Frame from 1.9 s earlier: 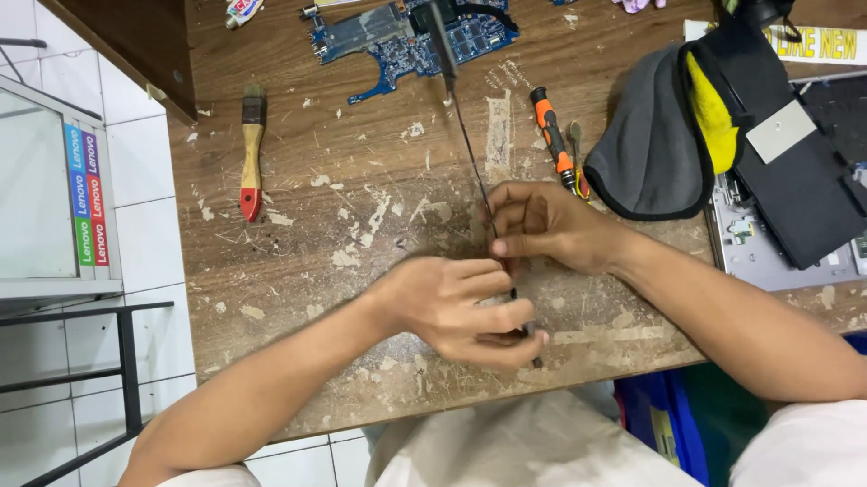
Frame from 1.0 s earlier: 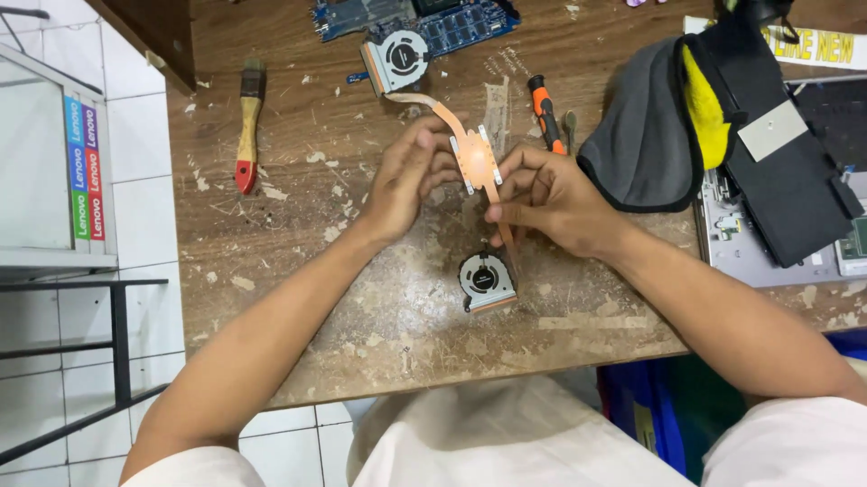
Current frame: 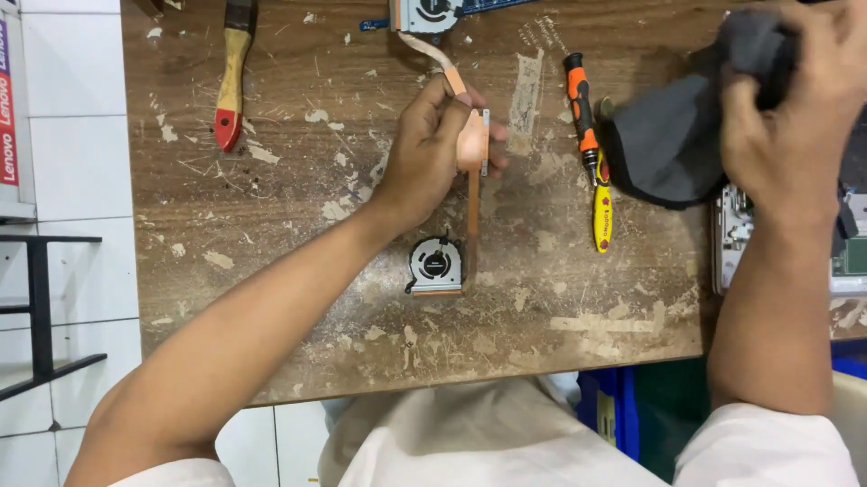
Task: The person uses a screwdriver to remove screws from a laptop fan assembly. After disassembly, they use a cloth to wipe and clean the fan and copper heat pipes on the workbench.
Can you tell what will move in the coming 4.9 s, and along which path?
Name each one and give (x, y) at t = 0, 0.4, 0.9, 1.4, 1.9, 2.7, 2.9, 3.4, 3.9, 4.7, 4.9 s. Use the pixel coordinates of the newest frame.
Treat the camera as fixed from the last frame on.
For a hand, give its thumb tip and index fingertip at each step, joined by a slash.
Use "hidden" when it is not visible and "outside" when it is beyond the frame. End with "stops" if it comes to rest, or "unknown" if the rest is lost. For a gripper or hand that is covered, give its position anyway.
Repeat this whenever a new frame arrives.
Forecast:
laptop dual-fan assembly with copper heat pipe: (471, 142) (452, 135) (433, 142) (425, 145) (424, 142) (420, 143) (414, 142) (408, 153) (456, 152) (465, 210) (477, 222)
grey and yellow cloth: (698, 122) (552, 252) (533, 239) (528, 233) (532, 234) (534, 250) (529, 255) (510, 258) (559, 217) (566, 224) (570, 233)
left hand: (467, 97)/(482, 106) (461, 108)/(469, 105) (450, 75)/(487, 112) (437, 74)/(478, 116) (442, 82)/(474, 116) (436, 80)/(472, 121) (434, 81)/(469, 122) (440, 84)/(466, 130) (489, 116)/(502, 149) (464, 172)/(427, 193) (507, 177)/(511, 155)
right hand: (754, 76)/(764, 24) (516, 250)/(513, 207) (469, 236)/(467, 206) (481, 274)/(461, 238) (475, 286)/(463, 251) (458, 309)/(460, 304) (469, 321)/(460, 312) (455, 328)/(442, 318) (573, 219)/(588, 171) (571, 157)/(580, 120) (574, 165)/(589, 136)

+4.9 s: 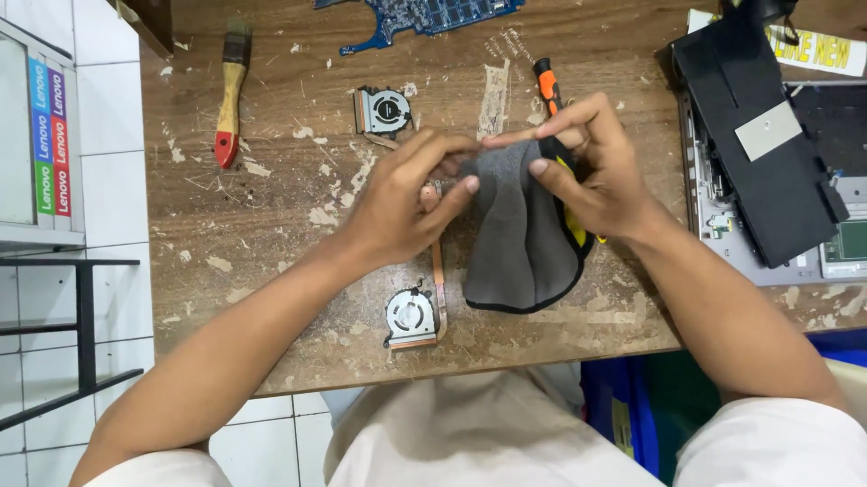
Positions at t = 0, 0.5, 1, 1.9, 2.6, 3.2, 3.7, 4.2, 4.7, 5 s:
grey and yellow cloth: (526, 223) (520, 221) (520, 198) (515, 192) (448, 181) (444, 172) (442, 177) (456, 194) (494, 236) (516, 240)
left hand: (469, 175)/(471, 155) (482, 186)/(482, 155) (495, 213)/(476, 160) (471, 165)/(477, 139) (419, 150)/(432, 124) (417, 153)/(440, 130) (429, 157)/(453, 136) (440, 161)/(463, 140) (476, 204)/(485, 174) (495, 200)/(497, 194)
right hand: (526, 160)/(536, 133) (522, 150)/(530, 128) (505, 196)/(513, 155) (531, 186)/(534, 105) (511, 214)/(500, 191) (527, 181)/(514, 173) (508, 169)/(505, 179) (512, 174)/(518, 138) (489, 245)/(497, 126) (522, 211)/(506, 171)

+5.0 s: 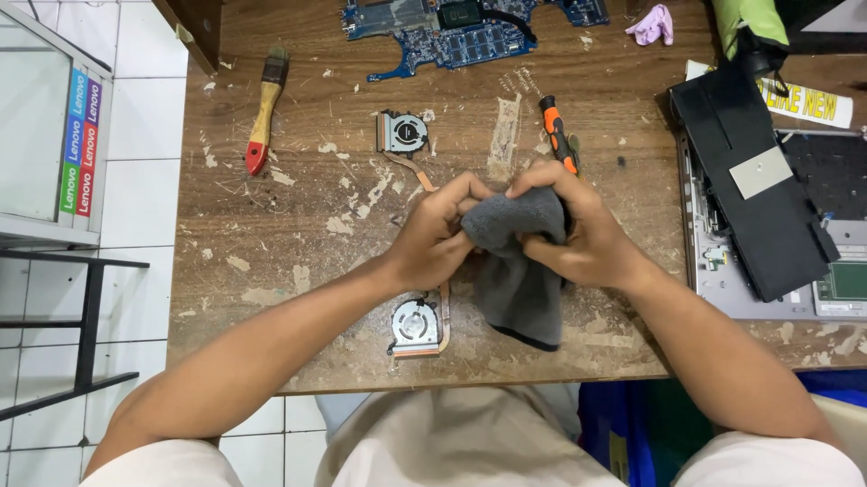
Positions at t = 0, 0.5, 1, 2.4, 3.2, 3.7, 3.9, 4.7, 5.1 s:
grey and yellow cloth: (519, 260) (539, 249) (533, 258) (510, 233) stops
left hand: (501, 221)/(503, 215) (501, 229)/(510, 202) (479, 212)/(478, 217) (423, 251)/(428, 204) (412, 204)/(427, 208) (413, 206)/(425, 209) (414, 206)/(425, 208) (418, 167)/(419, 146) (407, 159)/(407, 159)
right hand: (525, 233)/(512, 194) (534, 201)/(518, 196) (488, 231)/(494, 223) (440, 232)/(441, 228) (446, 232)/(443, 227) (450, 235)/(450, 229) (450, 232)/(451, 225) (443, 228)/(442, 212) (457, 232)/(445, 220)

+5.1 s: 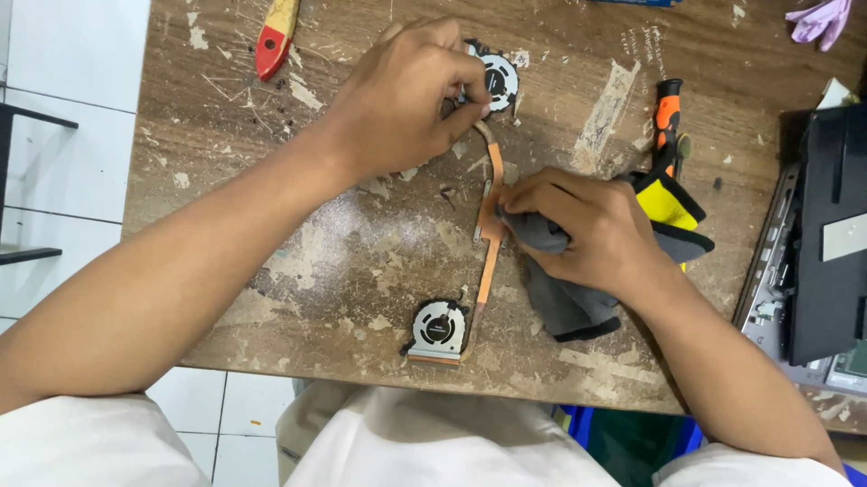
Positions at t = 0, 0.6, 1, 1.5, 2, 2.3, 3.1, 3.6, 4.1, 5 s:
grey and yellow cloth: (596, 253) (600, 265) (592, 270) (592, 276) (593, 293) (592, 295) (582, 303) (570, 317) (578, 317) (592, 297)
left hand: (477, 112)/(478, 113) (478, 103)/(479, 123) (477, 102)/(472, 117) (500, 236)/(497, 208) (497, 229)/(494, 211) (493, 226)/(498, 208) (493, 233)/(500, 206) stops
right hand: (517, 227)/(512, 212) (520, 264)/(502, 263) (517, 249)/(541, 236) (494, 278)/(500, 261) (495, 307)/(494, 290) (496, 305)/(492, 293) (492, 351)/(483, 331) (483, 360)/(474, 344) (481, 352)/(478, 332) (492, 307)/(499, 285)

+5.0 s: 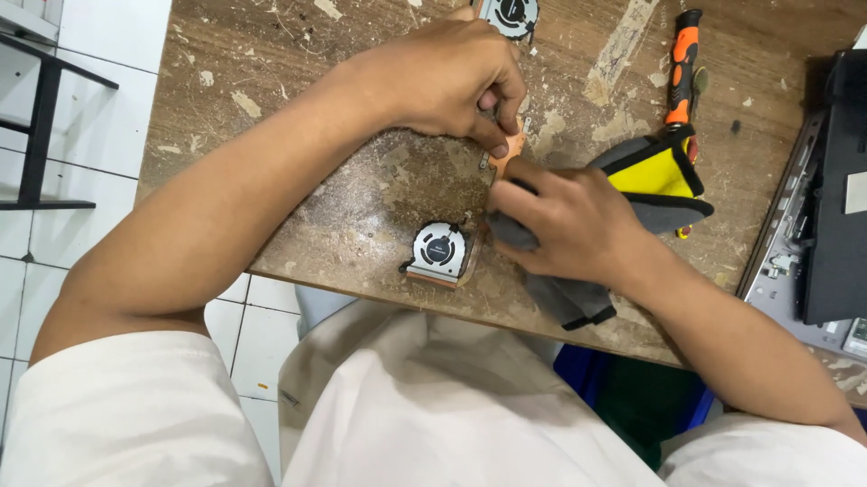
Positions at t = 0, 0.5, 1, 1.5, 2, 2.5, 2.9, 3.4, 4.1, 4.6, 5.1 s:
grey and yellow cloth: (596, 223) (598, 205) (604, 202) (606, 196) stops
left hand: (500, 164)/(508, 137) (502, 161)/(509, 137) (500, 152)/(500, 141) (503, 146)/(504, 137) (493, 137)/(509, 130) (494, 129)/(507, 123) (493, 130)/(507, 121) (492, 127)/(507, 116) stops
right hand: (495, 235)/(503, 209) (506, 180)/(520, 171) (499, 200)/(502, 181) (509, 154)/(521, 139) (508, 163)/(512, 145) (508, 158)/(514, 149) (498, 170)/(504, 158) (505, 161)/(511, 149) (490, 153)/(504, 141) (506, 158)/(512, 145) (493, 149)/(508, 141)

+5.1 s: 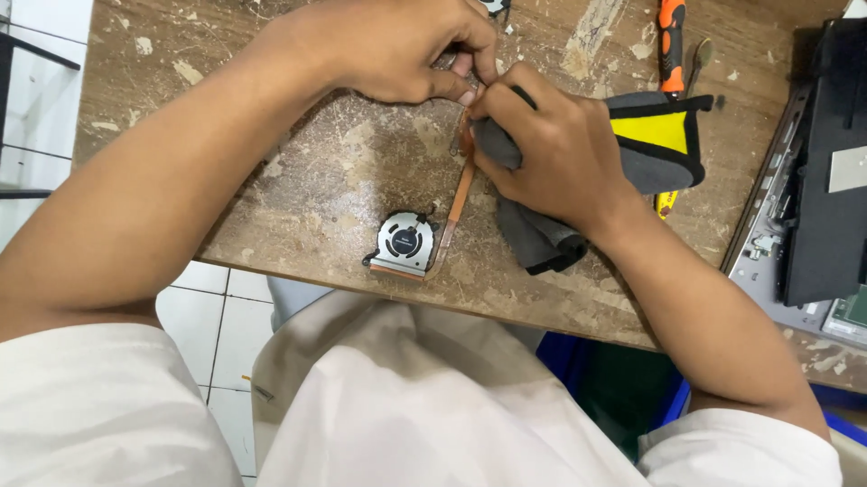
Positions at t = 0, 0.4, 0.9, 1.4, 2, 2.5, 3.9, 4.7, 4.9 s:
laptop dual-fan assembly with copper heat pipe: (473, 130) (473, 130) (473, 131) (473, 132) (476, 132) (481, 131) (471, 157) (470, 156) (469, 149)
grey and yellow cloth: (585, 173) (587, 174) (588, 174) (590, 173) (590, 174) (588, 154) (583, 129) (597, 148) (589, 147)
left hand: (471, 100)/(480, 91) (472, 100)/(481, 91) (471, 100)/(483, 89) (472, 101)/(483, 87) (496, 37)/(496, 42) (459, 5)/outside (454, 19)/(471, 29) (462, 38)/(474, 9) (488, 47)/outside
right hand: (469, 127)/(484, 117) (469, 124)/(482, 112) (474, 133)/(481, 115) (479, 132)/(483, 118) (476, 132)/(482, 116) (529, 79)/(542, 55) (488, 103)/(487, 50) (493, 139)/(479, 107) (489, 126)/(482, 99)

